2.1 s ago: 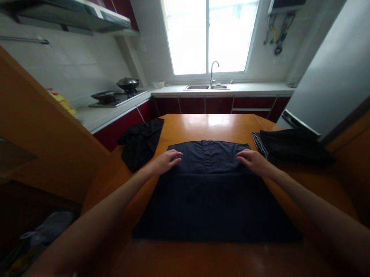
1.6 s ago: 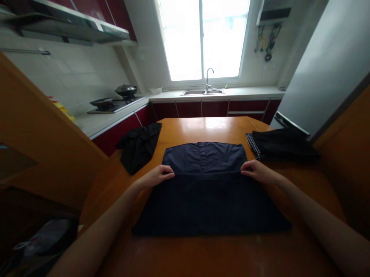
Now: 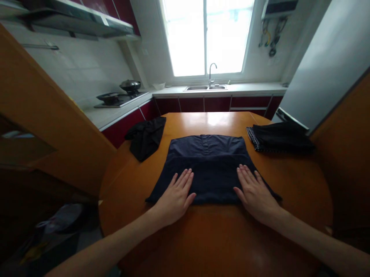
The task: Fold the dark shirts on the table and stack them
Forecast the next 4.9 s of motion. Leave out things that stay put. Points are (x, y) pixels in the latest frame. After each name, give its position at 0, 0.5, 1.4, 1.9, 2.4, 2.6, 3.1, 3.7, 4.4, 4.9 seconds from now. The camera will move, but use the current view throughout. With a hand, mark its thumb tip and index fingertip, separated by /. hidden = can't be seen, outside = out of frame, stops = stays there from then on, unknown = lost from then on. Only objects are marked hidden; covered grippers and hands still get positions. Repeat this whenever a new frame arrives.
navy blue shirt: (210, 169) (211, 171) (209, 171) (208, 175) (209, 166) (210, 170) (210, 179) stops
left hand: (195, 194)/(196, 174) (199, 195)/(203, 176) (177, 149)/(175, 143) (178, 143)/(175, 140) unknown
right hand: (234, 188)/(234, 170) (228, 187)/(226, 171) (235, 145)/(237, 139) (233, 141)/(237, 138) (241, 133)/(244, 134) (254, 149)/(253, 151) (262, 169)/(258, 170) (243, 180)/(232, 175) (220, 189)/(221, 191) (216, 191)/(217, 194)

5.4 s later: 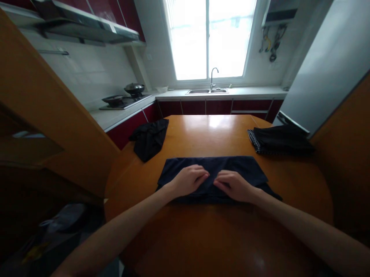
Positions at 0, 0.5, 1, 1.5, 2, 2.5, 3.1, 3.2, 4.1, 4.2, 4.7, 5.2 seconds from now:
left hand: (208, 177)/(210, 177) (211, 173)/(211, 160) (170, 170)/(168, 161) (172, 203)/(181, 194) (162, 185)/(168, 184) (157, 192)/(163, 192) (212, 176)/(213, 164) (212, 182)/(213, 167) (215, 171)/(214, 159) (215, 171)/(214, 159) (221, 185)/(220, 170) (221, 184)/(218, 168)
right hand: (216, 180)/(216, 183) (221, 167)/(225, 157) (246, 166)/(250, 158) (231, 205)/(222, 190) (265, 187)/(256, 183) (267, 187)/(258, 184) (215, 175)/(214, 162) (215, 179)/(215, 165) (233, 165)/(237, 156) (244, 160)/(246, 155) (254, 163)/(255, 164) (251, 171)/(250, 168)

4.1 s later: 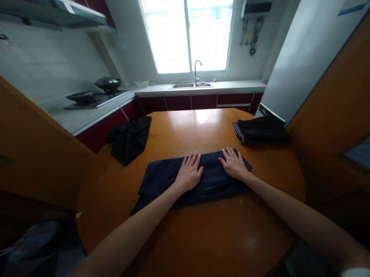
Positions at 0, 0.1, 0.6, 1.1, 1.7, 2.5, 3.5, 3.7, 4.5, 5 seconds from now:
navy blue shirt: (202, 180) (203, 178) (201, 179) (199, 176) (199, 172) (175, 185) (172, 185) (171, 186) (175, 188) (176, 186)
left hand: (202, 167)/(201, 155) (202, 167)/(201, 155) (208, 180)/(208, 165) (208, 180)/(205, 163) (200, 168)/(197, 156) (158, 169)/(154, 154) (155, 174)/(157, 163) (151, 172)/(150, 160) (175, 170)/(169, 160) (168, 169)/(162, 160)
right hand: (220, 159)/(223, 150) (230, 153)/(232, 148) (239, 155)/(240, 156) (236, 164)/(235, 160) (216, 147)/(215, 141) (164, 169)/(161, 170) (178, 158)/(180, 158) (178, 159)/(180, 158) (180, 157)/(183, 157) (184, 152)/(181, 149)

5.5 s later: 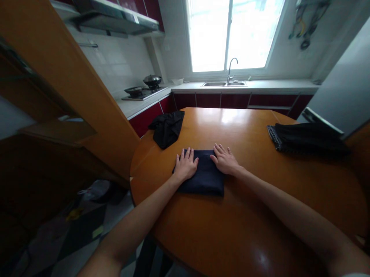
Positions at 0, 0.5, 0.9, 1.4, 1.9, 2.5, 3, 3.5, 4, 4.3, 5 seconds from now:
navy blue shirt: (202, 174) (200, 175) (196, 172) (200, 172) (200, 175) (197, 172) (197, 172) (192, 169) (206, 166) (239, 167) (254, 169)
right hand: (212, 155)/(215, 147) (217, 195)/(211, 169) (222, 196)/(208, 178) (222, 165)/(218, 153) (209, 163)/(212, 151) (230, 147)/(228, 142) (223, 164)/(223, 163) (211, 162)/(217, 165) (227, 160)/(228, 159) (262, 164)/(262, 164) (279, 144)/(275, 144)

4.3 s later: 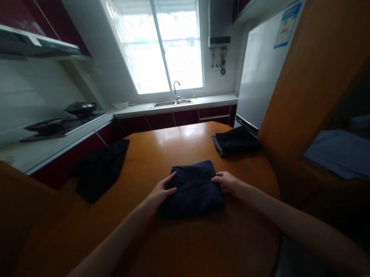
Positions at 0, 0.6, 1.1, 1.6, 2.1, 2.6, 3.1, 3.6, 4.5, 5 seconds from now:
navy blue shirt: (193, 189) (207, 186) (201, 181) (195, 194) (196, 190) (214, 159) (238, 128) (237, 134) (234, 136) (234, 138)
left hand: (179, 188)/(175, 172) (213, 167)/(219, 160) (223, 198)/(230, 185) (165, 224)/(172, 202) (177, 197)/(170, 185) (202, 166)/(189, 153) (229, 130)/(218, 123) (230, 137)/(219, 129) (233, 134)/(233, 128) (238, 141)/(236, 135)
right hand: (210, 180)/(211, 179) (219, 155)/(216, 156) (207, 165)/(206, 163) (209, 187)/(211, 186) (210, 178)/(208, 177) (229, 149)/(229, 148) (248, 124)/(247, 126) (249, 132)/(250, 132) (234, 125)/(236, 121) (235, 128)/(237, 126)

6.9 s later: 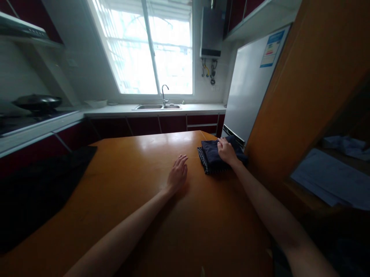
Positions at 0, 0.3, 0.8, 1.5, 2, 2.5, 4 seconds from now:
crumpled black garment: (42, 189) (42, 189) (42, 189) (42, 189) (42, 189) (51, 186) (95, 215)
left hand: (185, 164)/(189, 158) (156, 180)/(162, 173) (144, 217)/(149, 203) (145, 231)/(151, 210) (97, 209)/(99, 196) (57, 215)/(48, 213) (90, 213)/(96, 206)
right hand: (217, 144)/(216, 140) (205, 157)/(207, 151) (153, 207)/(158, 190) (147, 229)/(150, 209) (150, 229)/(151, 211) (151, 229)/(151, 212) (138, 241)/(130, 235)

